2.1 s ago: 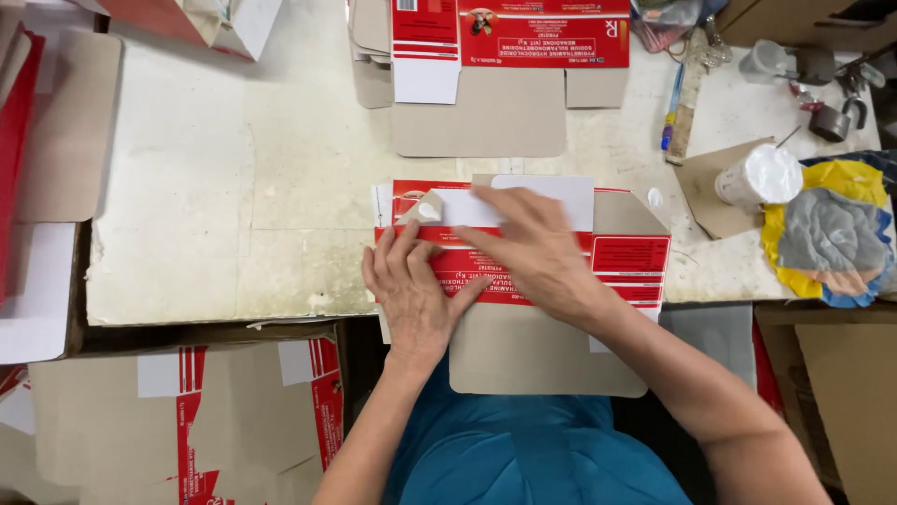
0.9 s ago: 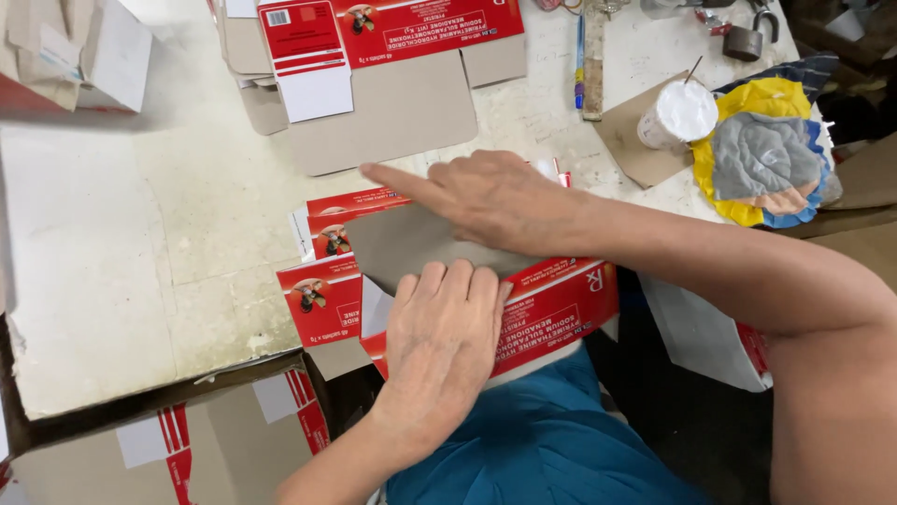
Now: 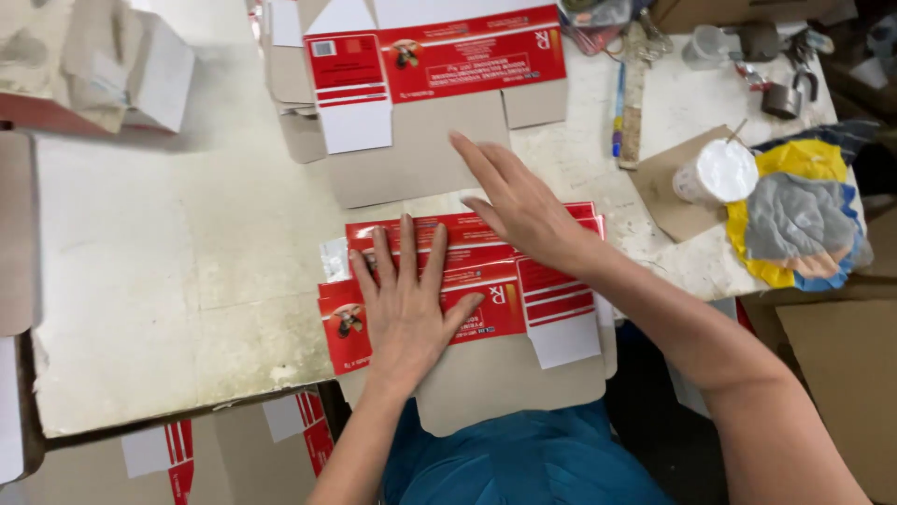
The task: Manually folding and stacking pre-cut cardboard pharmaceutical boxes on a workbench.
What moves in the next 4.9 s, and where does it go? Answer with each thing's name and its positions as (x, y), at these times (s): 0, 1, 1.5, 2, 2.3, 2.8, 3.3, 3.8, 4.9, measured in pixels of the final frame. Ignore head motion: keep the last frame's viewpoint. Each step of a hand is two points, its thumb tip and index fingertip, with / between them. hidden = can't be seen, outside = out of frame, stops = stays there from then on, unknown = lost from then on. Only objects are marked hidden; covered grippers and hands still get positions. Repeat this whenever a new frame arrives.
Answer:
red and white cardboard medicine box: (469, 330) (464, 379) hidden hidden hidden hidden hidden hidden hidden
red and white cardboard medicine box: (432, 81) (470, 295) (574, 307) (482, 328) (470, 323) (490, 317) stops
left hand: (479, 297)/(438, 232) (446, 289)/(400, 232) (346, 277)/(322, 232) (362, 275)/(380, 231) (284, 311)/(358, 260) (387, 311)/(359, 267) (437, 333)/(374, 281) (433, 332)/(362, 279) (447, 320)/(387, 302)
right hand: (474, 204)/(457, 138) (486, 347)/(445, 289) (763, 232)/(889, 102) (568, 324)/(635, 177) (537, 280)/(629, 206) (548, 279)/(636, 203) (734, 198)/(732, 156) (620, 224)/(615, 190) (419, 265)/(376, 251)

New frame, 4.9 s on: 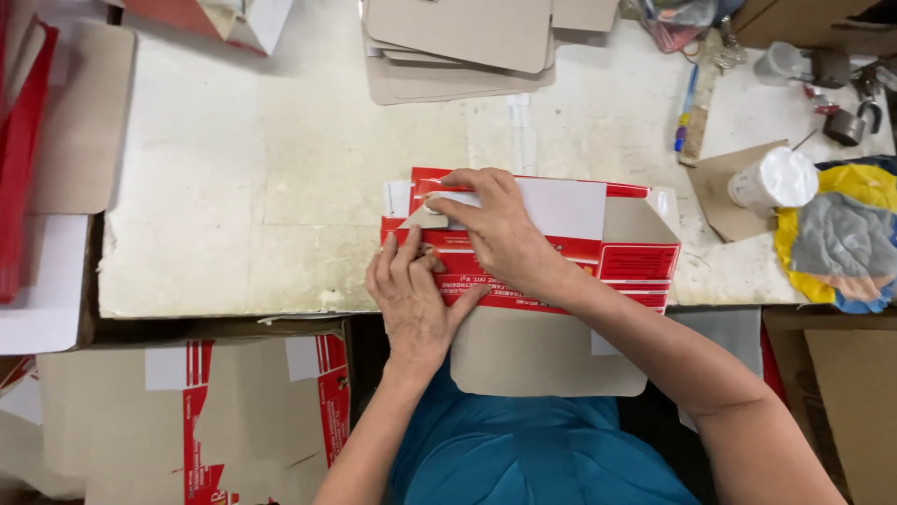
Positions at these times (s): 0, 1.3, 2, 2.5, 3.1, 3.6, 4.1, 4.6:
red and white cardboard medicine box: (537, 281) (572, 299) (531, 309) (513, 303) (514, 297) (514, 297) hidden hidden
red and white cardboard medicine box: (474, 21) (474, 21) (474, 21) (474, 21) outside (522, 248) (618, 291) (598, 284)
left hand: (488, 286)/(433, 259) (574, 321)/(570, 319) (490, 274)/(494, 259) (543, 279)/(530, 206) (546, 278)/(528, 204) (495, 264)/(474, 225) (485, 227)/(478, 181) (456, 222)/(458, 201)
right hand: (472, 226)/(434, 204) (575, 249)/(560, 139) (624, 221)/(639, 164) (564, 190)/(575, 115) (525, 44)/outside (659, 208)/(754, 130) (810, 269)/outside (717, 276)/(769, 186)

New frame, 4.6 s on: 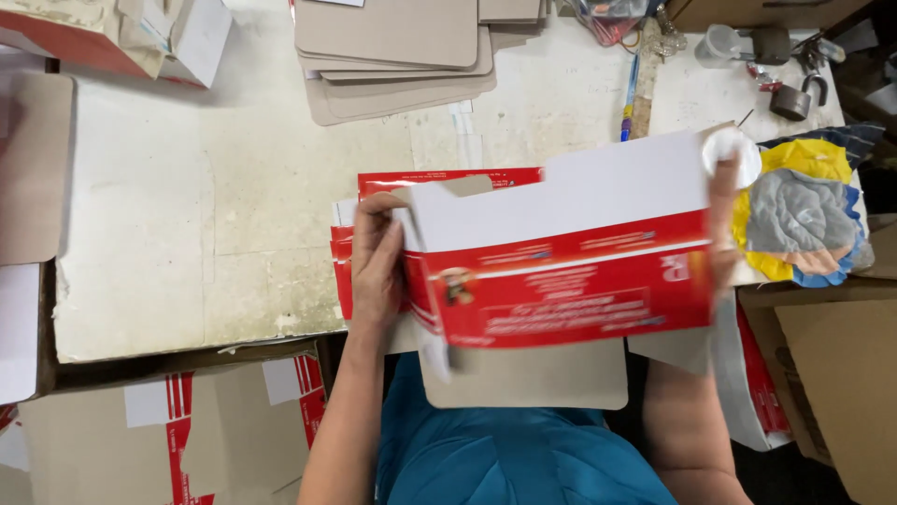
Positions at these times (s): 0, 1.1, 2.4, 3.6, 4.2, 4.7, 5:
red and white cardboard medicine box: (549, 269) (513, 263) (495, 258) (517, 275) (554, 305) (493, 288) (478, 266)
left hand: (408, 225)/(410, 205) (451, 289)/(379, 231) (453, 270)/(389, 243) (511, 253)/(498, 216) (557, 288)/(526, 285) (422, 264)/(423, 254) (491, 259)/(467, 187)
right hand: (655, 249)/(696, 158) (550, 240)/(634, 159) (481, 230)/(448, 197) (553, 301)/(568, 195) (498, 242)/(451, 160) (545, 203)/(548, 151) (531, 185)/(532, 138)

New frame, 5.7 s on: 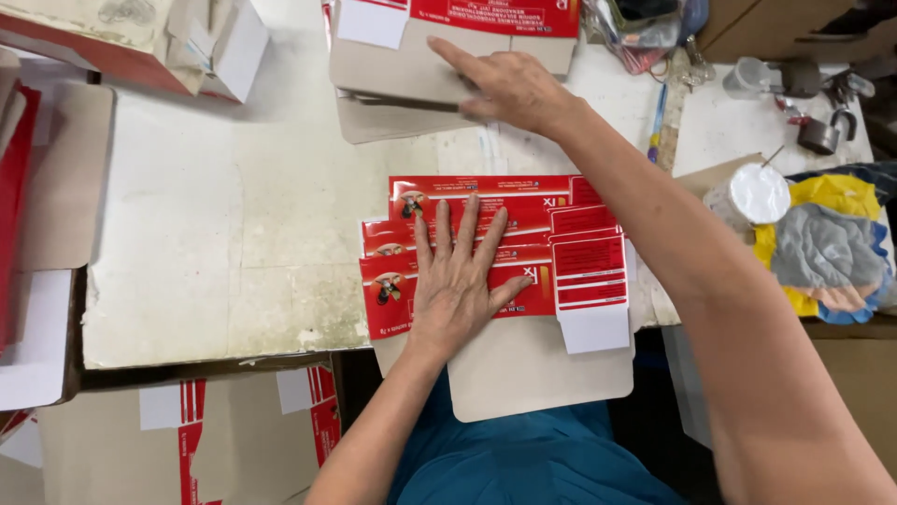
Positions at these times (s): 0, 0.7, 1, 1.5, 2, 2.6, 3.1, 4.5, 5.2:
red and white cardboard medicine box: (451, 35) (612, 54) (464, 75) (501, 270) (540, 264) (611, 306) (508, 313) (533, 295) (523, 308)
left hand: (531, 287)/(500, 213) (531, 283)/(498, 213) (533, 283)/(500, 214) (525, 290)/(487, 232) (471, 266)/(445, 215) (437, 251)/(449, 221) (385, 303)/(412, 282) (475, 313)/(406, 256) (478, 304)/(424, 277)
right hand: (463, 114)/(438, 41) (605, 34)/(601, 9) (486, 137)/(459, 93) (562, 335)/(526, 292) (702, 213)/(796, 147) (711, 259)/(784, 184) (616, 279)/(658, 209) (670, 234)/(641, 221) (455, 277)/(412, 238)

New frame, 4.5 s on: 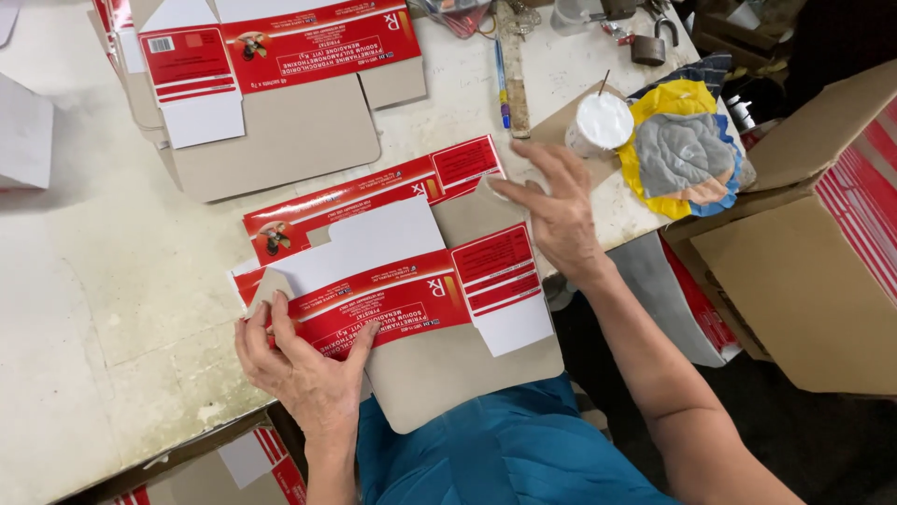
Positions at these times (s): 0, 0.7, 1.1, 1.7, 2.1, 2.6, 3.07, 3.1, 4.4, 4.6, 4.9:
red and white cardboard medicine box: (411, 302) (405, 318) (400, 331) (393, 340) (420, 342) (431, 345) (396, 348) (397, 345) (390, 375) (390, 375) hidden
red and white cardboard medicine box: (278, 77) (278, 77) (278, 77) (278, 77) (278, 77) (278, 77) (278, 77) (278, 77) (372, 302) (400, 277) (487, 268)
left hand: (379, 328)/(277, 299) (376, 319)/(303, 316) (383, 326)/(341, 300) (420, 307)/(394, 288) (453, 323)/(431, 342) (451, 315)/(430, 316) (416, 299)/(379, 245) (424, 301)/(388, 243) (412, 294)/(369, 243) (379, 289)/(347, 250) (305, 292)/(282, 254)
right hand: (535, 189)/(502, 185) (337, 304)/(270, 282) (484, 258)/(521, 193) (473, 325)/(457, 210) (421, 269)/(335, 190) (478, 238)/(439, 149) (452, 217)/(427, 170) (442, 213)/(414, 163) (458, 366)/(391, 341) (509, 198)/(556, 99) (643, 166)/(738, 79)

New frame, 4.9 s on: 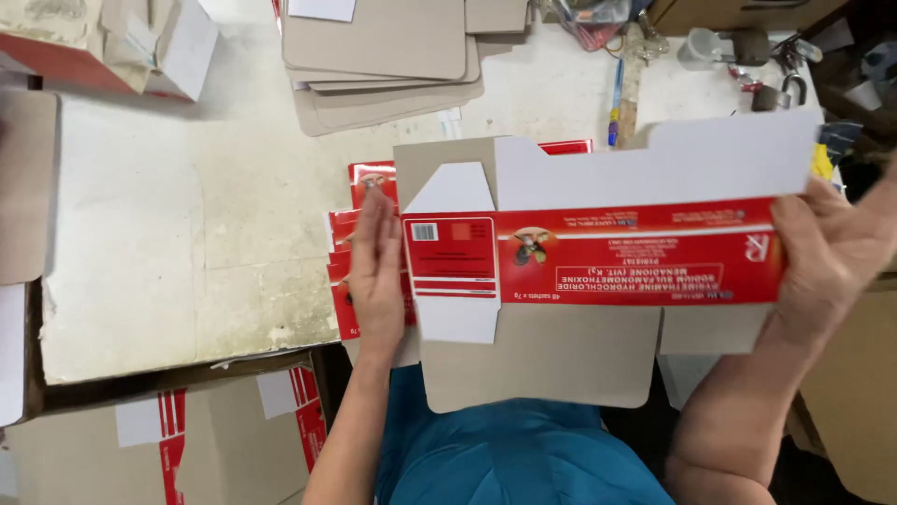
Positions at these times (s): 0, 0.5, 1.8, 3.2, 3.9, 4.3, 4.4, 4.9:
red and white cardboard medicine box: (582, 262) (539, 285) (501, 281) (498, 279) (497, 290) (508, 292) (519, 293) (528, 306)
left hand: (405, 243)/(390, 206) (372, 247)/(398, 211) (450, 305)/(383, 247) (454, 290)/(391, 266) (480, 245)/(504, 176) (525, 314)/(500, 305) (536, 319)/(513, 317) (547, 303)/(522, 296)
right hand: (771, 196)/outside (631, 280)/(701, 175) (715, 194)/(721, 148) (430, 245)/(389, 224) (632, 238)/(727, 185) (552, 297)/(537, 186) (534, 267)/(515, 150) (561, 273)/(532, 159)

